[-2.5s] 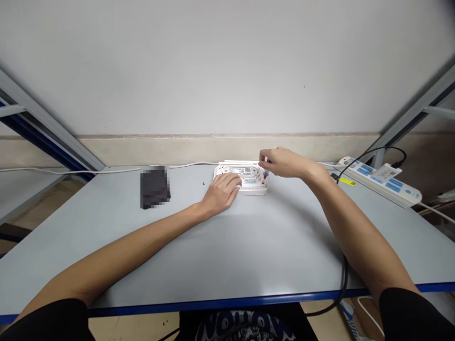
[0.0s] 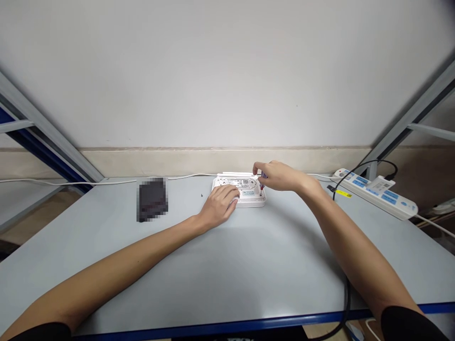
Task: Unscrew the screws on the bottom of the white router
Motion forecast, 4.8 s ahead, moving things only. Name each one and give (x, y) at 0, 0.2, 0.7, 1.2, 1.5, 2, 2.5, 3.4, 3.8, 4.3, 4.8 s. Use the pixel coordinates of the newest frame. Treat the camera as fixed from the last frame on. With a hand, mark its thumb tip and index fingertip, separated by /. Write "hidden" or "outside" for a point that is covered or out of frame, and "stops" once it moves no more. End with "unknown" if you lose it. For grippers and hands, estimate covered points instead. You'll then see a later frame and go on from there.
right hand: (262, 178)/(255, 177) (261, 177)/(257, 179) (264, 175)/(263, 181) (263, 177)/(259, 181) (258, 173)/(264, 181) (263, 177)/(263, 183) (263, 176)/(263, 182) (263, 175)/(258, 178) (267, 181)/(256, 178) (273, 180)/(263, 182) (263, 178)/(262, 181)

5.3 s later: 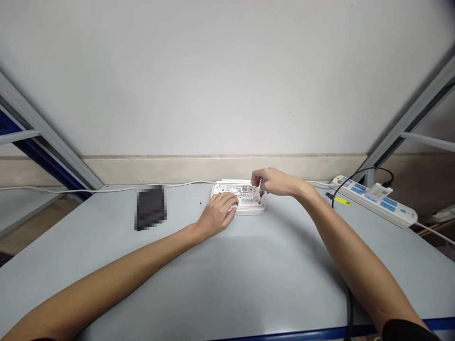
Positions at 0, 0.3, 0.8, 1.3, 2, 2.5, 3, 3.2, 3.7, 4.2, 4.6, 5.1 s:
right hand: (266, 188)/(257, 189) (267, 190)/(256, 190) (270, 190)/(259, 193) (270, 187)/(265, 189) (266, 186)/(265, 182) (255, 178)/(255, 186) (257, 173)/(260, 183) (261, 173)/(264, 180) (260, 171)/(262, 183) (253, 175)/(263, 180) (256, 180)/(250, 183) (260, 177)/(260, 182)

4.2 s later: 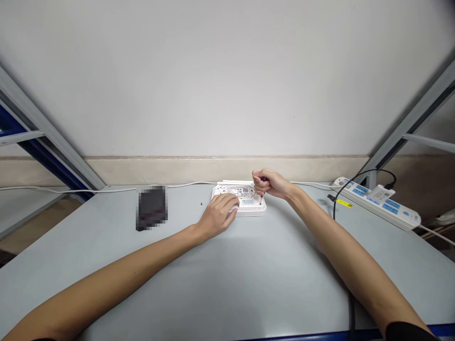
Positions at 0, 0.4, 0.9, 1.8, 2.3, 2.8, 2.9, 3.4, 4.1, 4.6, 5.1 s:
right hand: (255, 176)/(264, 181) (257, 181)/(251, 184) (261, 178)/(262, 183) (256, 184)/(254, 180) (254, 183)/(252, 180) (259, 184)/(254, 181) (260, 185)/(254, 182) (258, 190)/(250, 186) (260, 190)/(255, 184) (262, 190)/(257, 185) (261, 186)/(256, 185)

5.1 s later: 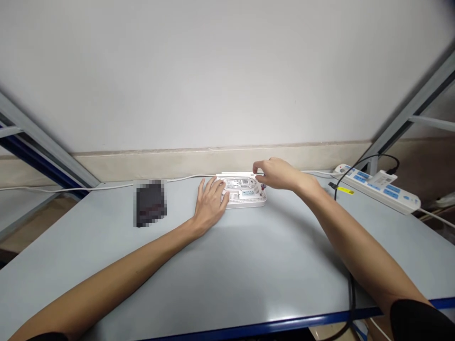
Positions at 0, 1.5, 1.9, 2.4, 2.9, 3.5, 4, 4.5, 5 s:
left hand: (228, 193)/(229, 185) (231, 196)/(238, 189) (231, 196)/(237, 189) (231, 198)/(240, 190) (231, 198)/(239, 191) (231, 197)/(239, 191) (235, 202)/(243, 198) stops
right hand: (262, 177)/(257, 177) (259, 174)/(261, 179) (262, 168)/(258, 176) (262, 169)/(267, 179) (266, 175)/(262, 183) (263, 171)/(263, 180) stops

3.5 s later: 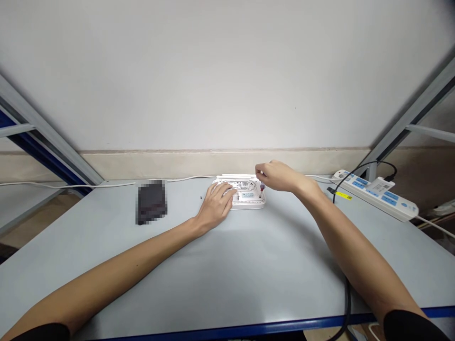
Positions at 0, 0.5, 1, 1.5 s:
left hand: (231, 198)/(239, 192) (234, 204)/(242, 199) stops

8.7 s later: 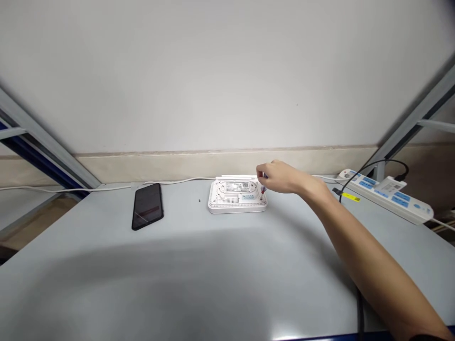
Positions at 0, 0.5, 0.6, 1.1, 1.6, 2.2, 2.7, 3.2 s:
right hand: (265, 180)/(263, 184) (259, 176)/(267, 184) (259, 177)/(267, 184) (257, 176)/(258, 178) (268, 166)/(267, 173) (270, 166)/(263, 178) (269, 166)/(269, 174) (268, 167)/(262, 178)

